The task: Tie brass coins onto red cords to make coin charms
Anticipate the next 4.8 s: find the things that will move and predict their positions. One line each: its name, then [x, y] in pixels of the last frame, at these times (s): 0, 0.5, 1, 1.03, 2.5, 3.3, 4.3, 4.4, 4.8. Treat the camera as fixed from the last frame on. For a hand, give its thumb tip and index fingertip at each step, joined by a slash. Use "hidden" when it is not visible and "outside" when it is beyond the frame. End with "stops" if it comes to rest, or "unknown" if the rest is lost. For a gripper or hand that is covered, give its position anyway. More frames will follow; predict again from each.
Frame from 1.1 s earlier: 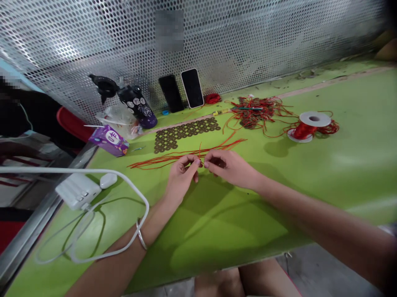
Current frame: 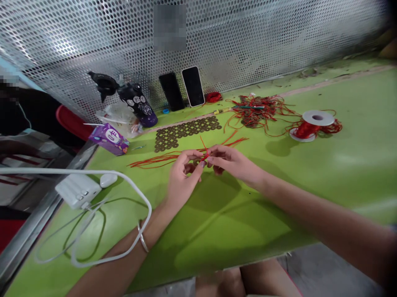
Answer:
brass coin charm with knotted red cord: [204, 158] [205, 159] [204, 163] [204, 163] [203, 165] stops
left hand: [206, 162]/[202, 157] [204, 163]/[201, 161] [203, 168]/[203, 163] [203, 168]/[203, 163] [201, 166]/[200, 163] [204, 169]/[206, 166] [203, 169]/[202, 167] [203, 169]/[202, 165] [204, 170]/[206, 166]
right hand: [207, 160]/[207, 159] [206, 160]/[209, 163] [204, 160]/[207, 168] stops

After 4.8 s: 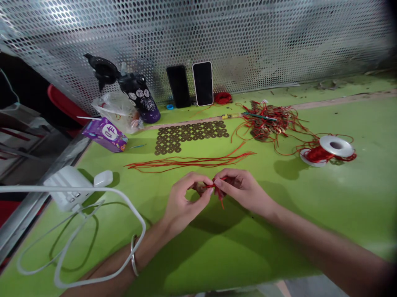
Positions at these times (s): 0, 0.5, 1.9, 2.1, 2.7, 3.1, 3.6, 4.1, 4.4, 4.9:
brass coin charm with knotted red cord: [211, 186] [211, 185] [203, 176] [205, 176] [205, 178] [207, 180] [207, 180] [209, 180] [209, 182] [198, 172]
left hand: [210, 189]/[213, 186] [216, 188]/[216, 186] [207, 180]/[205, 176] [206, 181]/[208, 175] [207, 182]/[211, 177] [206, 183]/[212, 180] [206, 184]/[214, 181] [209, 185]/[214, 183] [211, 186]/[213, 184] [204, 173]/[201, 173]
right hand: [212, 185]/[213, 189] [214, 182]/[219, 182] [212, 187]/[204, 188] [212, 184]/[207, 183] [211, 185]/[217, 181] [211, 185]/[209, 175] [213, 185]/[203, 179] [215, 180]/[214, 178] [214, 176]/[213, 171] [210, 183]/[210, 189]

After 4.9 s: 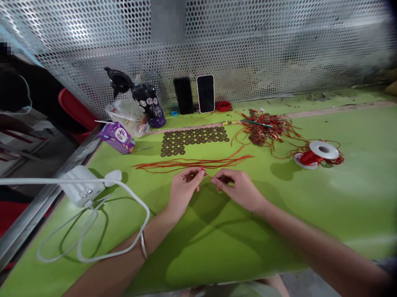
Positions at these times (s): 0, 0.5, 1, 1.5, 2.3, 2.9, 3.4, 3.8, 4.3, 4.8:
brass coin charm with knotted red cord: [202, 171] [201, 168] [201, 167] [207, 176] [212, 178] stops
left hand: [208, 172]/[205, 172] [204, 168]/[202, 168] [205, 171]/[203, 166] [208, 173]/[208, 177] [214, 181]/[207, 175] [211, 182]/[213, 179] stops
right hand: [212, 181]/[213, 187] [214, 180]/[216, 185] [215, 180]/[215, 184] [214, 176]/[208, 175] [213, 177]/[215, 180] [212, 178]/[217, 182] [212, 181]/[214, 177] [214, 177]/[216, 178] [214, 179]/[215, 180] [214, 180]/[215, 181]

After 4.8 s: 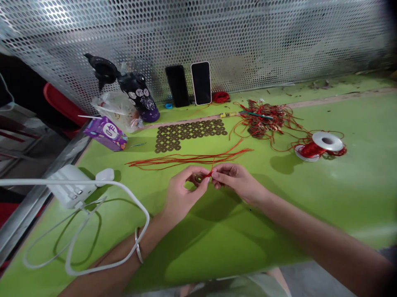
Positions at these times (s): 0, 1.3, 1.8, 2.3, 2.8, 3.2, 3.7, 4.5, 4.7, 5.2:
left hand: [207, 179]/[209, 175] [206, 181]/[213, 182] [204, 181]/[209, 177] [205, 182]/[207, 181] [204, 181]/[204, 182] [206, 180]/[206, 184] [206, 182]/[209, 180] stops

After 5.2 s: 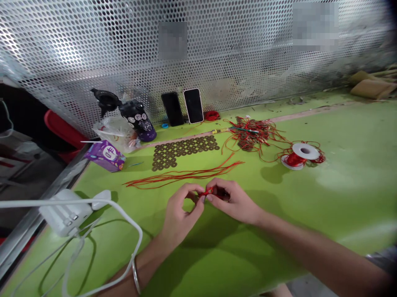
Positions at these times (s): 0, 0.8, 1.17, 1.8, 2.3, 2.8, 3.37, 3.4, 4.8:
brass coin charm with knotted red cord: [205, 193] [206, 190] [199, 186] [198, 186] [200, 188] [203, 189] stops
left hand: [201, 198]/[205, 193] [210, 193]/[209, 197] [200, 189]/[200, 190] [200, 189]/[200, 186] [200, 192]/[203, 188] [200, 194]/[206, 191] [202, 196]/[205, 195] [202, 195]/[204, 194] [207, 194]/[206, 194]
right hand: [206, 198]/[208, 198] [209, 187]/[206, 188] [207, 199]/[202, 199] [204, 195]/[200, 194] [205, 195]/[204, 184] [206, 192]/[202, 189] [207, 186]/[205, 179] [206, 187]/[205, 176] [206, 186]/[206, 187]

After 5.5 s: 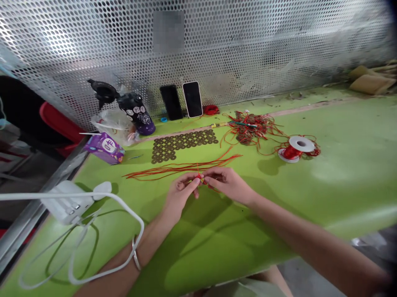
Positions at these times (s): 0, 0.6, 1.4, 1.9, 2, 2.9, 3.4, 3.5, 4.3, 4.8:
brass coin charm with knotted red cord: [200, 177] [200, 179] [200, 182] [201, 180] [202, 181] stops
left hand: [202, 181]/[200, 178] [199, 182]/[198, 179] [198, 181]/[200, 178] [200, 183]/[201, 176] [200, 184]/[202, 179] [196, 188]/[198, 189] [197, 188]/[198, 188] [197, 188]/[200, 184] [199, 190]/[204, 186] [204, 186]/[206, 185]
right hand: [204, 181]/[199, 181] [207, 172]/[206, 186] [205, 183]/[206, 186] [204, 180]/[208, 187] [204, 180]/[208, 187] [201, 183]/[204, 193] [202, 184]/[204, 190] [203, 185]/[205, 188] [205, 189]/[205, 191] [208, 182]/[205, 185]

